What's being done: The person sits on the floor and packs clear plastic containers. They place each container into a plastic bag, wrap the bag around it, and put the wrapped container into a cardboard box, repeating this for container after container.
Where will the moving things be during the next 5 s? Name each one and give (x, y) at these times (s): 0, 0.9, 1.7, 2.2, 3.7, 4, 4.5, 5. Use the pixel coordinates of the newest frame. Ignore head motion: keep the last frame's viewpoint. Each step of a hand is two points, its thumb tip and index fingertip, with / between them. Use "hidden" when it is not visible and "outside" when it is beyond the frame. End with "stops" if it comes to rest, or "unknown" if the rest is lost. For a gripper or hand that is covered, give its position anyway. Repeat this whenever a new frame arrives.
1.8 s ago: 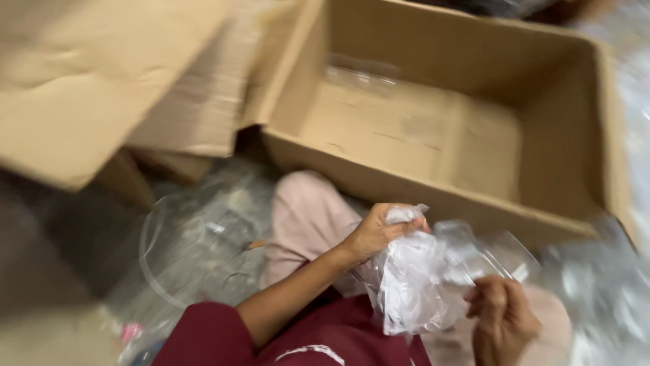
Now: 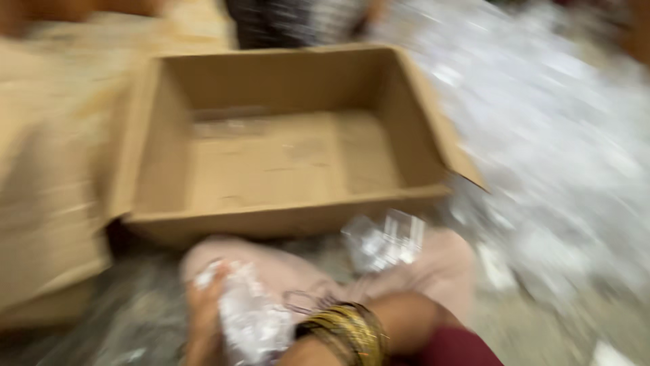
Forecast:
bunch of thin plastic bags: (249, 315) (340, 299) (359, 304) (357, 308) (356, 307) (360, 308) (351, 326) (350, 322)
thin translucent plastic bag: hidden hidden hidden hidden hidden hidden (378, 300) (404, 322)
left hand: (222, 269)/(227, 269) (323, 236)/(342, 249) (364, 254)/(364, 260) (365, 258)/(366, 265) (366, 262)/(368, 265) (368, 269)/(367, 267) (360, 281)/(372, 277) (370, 286)/(382, 287)
right hand: outside (360, 263)/(359, 253) (390, 264)/(387, 269) (389, 267)/(386, 268) (379, 273)/(376, 273) (387, 272)/(386, 274) (411, 279)/(400, 280) (468, 277)/(464, 282)

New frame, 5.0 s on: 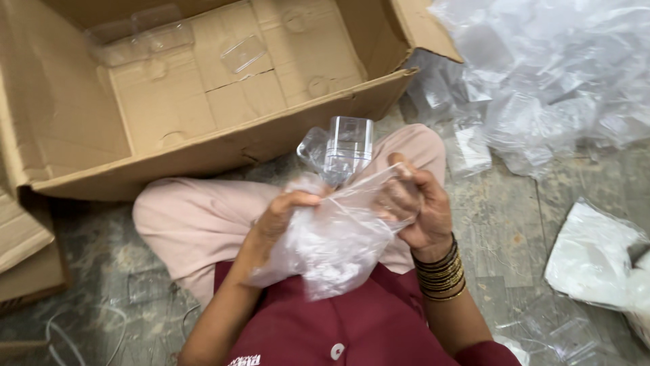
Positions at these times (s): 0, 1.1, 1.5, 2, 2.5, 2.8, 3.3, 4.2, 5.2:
bunch of thin plastic bags: (295, 239) (296, 184) (263, 184) (256, 196) (280, 197) (255, 189) (261, 192) (278, 194) (308, 200)
clear plastic container: (348, 145) (324, 120) (317, 134) (304, 147) (310, 194) (444, 47) hidden hidden hidden
clear plastic container: (314, 147) (314, 147) (314, 147) (314, 147) (314, 147) (314, 147) (314, 147) (348, 145) (331, 150)
thin translucent plastic bag: (347, 229) (320, 161) (305, 158) (295, 148) (305, 197) (441, 49) hidden hidden hidden
left hand: (311, 200)/(327, 198) (300, 139)/(291, 113) (284, 128)/(281, 131) (300, 149)/(303, 148) (315, 173)/(322, 165) (264, 160)/(259, 155) (260, 179)/(268, 163) (261, 149)/(274, 151) (307, 165)/(310, 164)
right hand: (412, 170)/(408, 177) (345, 141)/(342, 112) (340, 129)/(331, 109) (337, 155)/(324, 134) (355, 173)/(353, 179) (508, 44)/(492, 60) (447, 17)/(463, 6) (342, 161)/(357, 116) (324, 164)/(326, 165)

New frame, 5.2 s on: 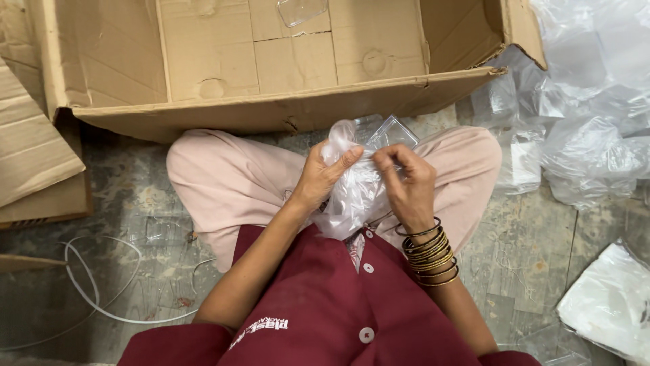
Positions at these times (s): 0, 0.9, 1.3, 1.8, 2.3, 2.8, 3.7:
bunch of thin plastic bags: (350, 188) (336, 191) (324, 184) (292, 153) (300, 170) (332, 176) (268, 143)
clear plastic container: (392, 139) (392, 139) (392, 139) (381, 148) (341, 153) (405, 170) hidden
thin translucent plastic bag: hidden hidden (360, 176) (358, 161) (333, 151) (409, 167) hidden
left hand: (357, 151)/(359, 150) (339, 156)/(346, 154) (334, 162)/(335, 159) (347, 143)/(349, 135) (347, 135)/(348, 136) (346, 152)/(344, 150) (272, 116)/(265, 88)
right hand: (379, 155)/(379, 156) (378, 166)/(375, 167) (399, 175)/(404, 162) (400, 152)/(397, 129) (371, 164)/(368, 137) (469, 148)/(461, 143) (429, 52)/(441, 41)

